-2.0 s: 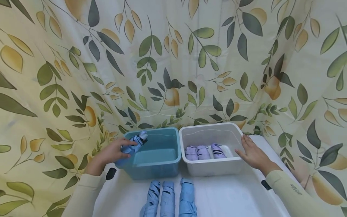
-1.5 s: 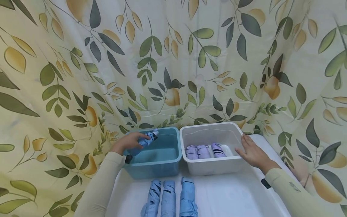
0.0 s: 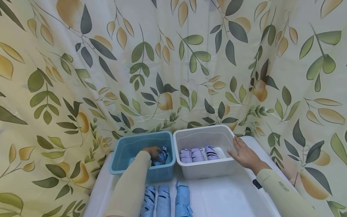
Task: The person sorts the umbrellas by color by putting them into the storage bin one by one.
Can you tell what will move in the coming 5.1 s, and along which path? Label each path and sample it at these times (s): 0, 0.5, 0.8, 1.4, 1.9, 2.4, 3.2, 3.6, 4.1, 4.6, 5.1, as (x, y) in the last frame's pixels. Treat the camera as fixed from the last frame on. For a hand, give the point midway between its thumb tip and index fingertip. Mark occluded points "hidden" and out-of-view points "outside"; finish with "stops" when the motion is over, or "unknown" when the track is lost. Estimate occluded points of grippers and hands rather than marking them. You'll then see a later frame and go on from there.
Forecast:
left hand: (169, 158) (167, 159) (168, 160) (172, 159) (168, 154) (161, 151) (143, 164) (142, 180) (148, 197) (155, 201) (160, 201)

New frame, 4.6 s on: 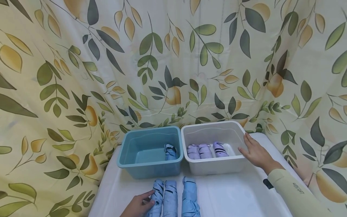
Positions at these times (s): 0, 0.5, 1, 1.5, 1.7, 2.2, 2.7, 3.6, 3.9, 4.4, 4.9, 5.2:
blue folded umbrella with dark stripes: (156, 199) (157, 199) (150, 197) (138, 185) (137, 175) (135, 151) (140, 147) (152, 154) (156, 155) (160, 154) stops
left hand: (162, 196) (167, 196) (159, 198) (148, 185) (146, 176) (144, 151) (151, 146) (161, 153) (164, 155) (166, 154) (170, 155) (170, 155)

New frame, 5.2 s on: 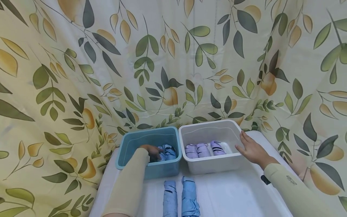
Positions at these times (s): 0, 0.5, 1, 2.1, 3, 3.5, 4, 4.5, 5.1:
left hand: (169, 156) (164, 151) (161, 145) (169, 158) (171, 188) (176, 192) (183, 194) (185, 197) (180, 195)

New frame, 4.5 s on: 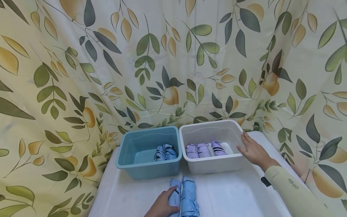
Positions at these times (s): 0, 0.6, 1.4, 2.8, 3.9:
pale blue folded umbrella: (174, 198) (170, 196) (157, 180) (143, 146) (146, 152)
left hand: (185, 197) (180, 195) (167, 181) (154, 145) (154, 152)

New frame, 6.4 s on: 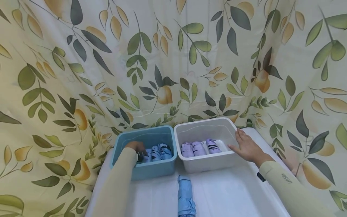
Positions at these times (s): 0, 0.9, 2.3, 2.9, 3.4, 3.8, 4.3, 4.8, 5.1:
sky blue folded umbrella: (186, 197) (186, 197) (186, 197) (186, 197) (186, 197) (188, 198) (188, 201) (185, 203) (176, 198)
left hand: (151, 152) (155, 146) (176, 185) (186, 186) (194, 186) (199, 191) (201, 199) (198, 201) (190, 194)

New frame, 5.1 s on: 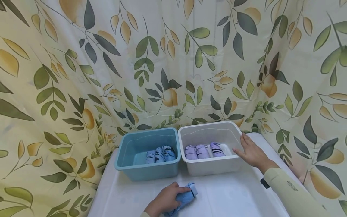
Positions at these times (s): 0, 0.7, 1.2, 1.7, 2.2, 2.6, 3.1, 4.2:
sky blue folded umbrella: (179, 200) (156, 186) (147, 162) (139, 147) (136, 151) (137, 154) (140, 157) (142, 157)
left hand: (192, 197) (170, 184) (159, 161) (151, 144) (148, 148) (147, 150) (147, 154) (146, 158)

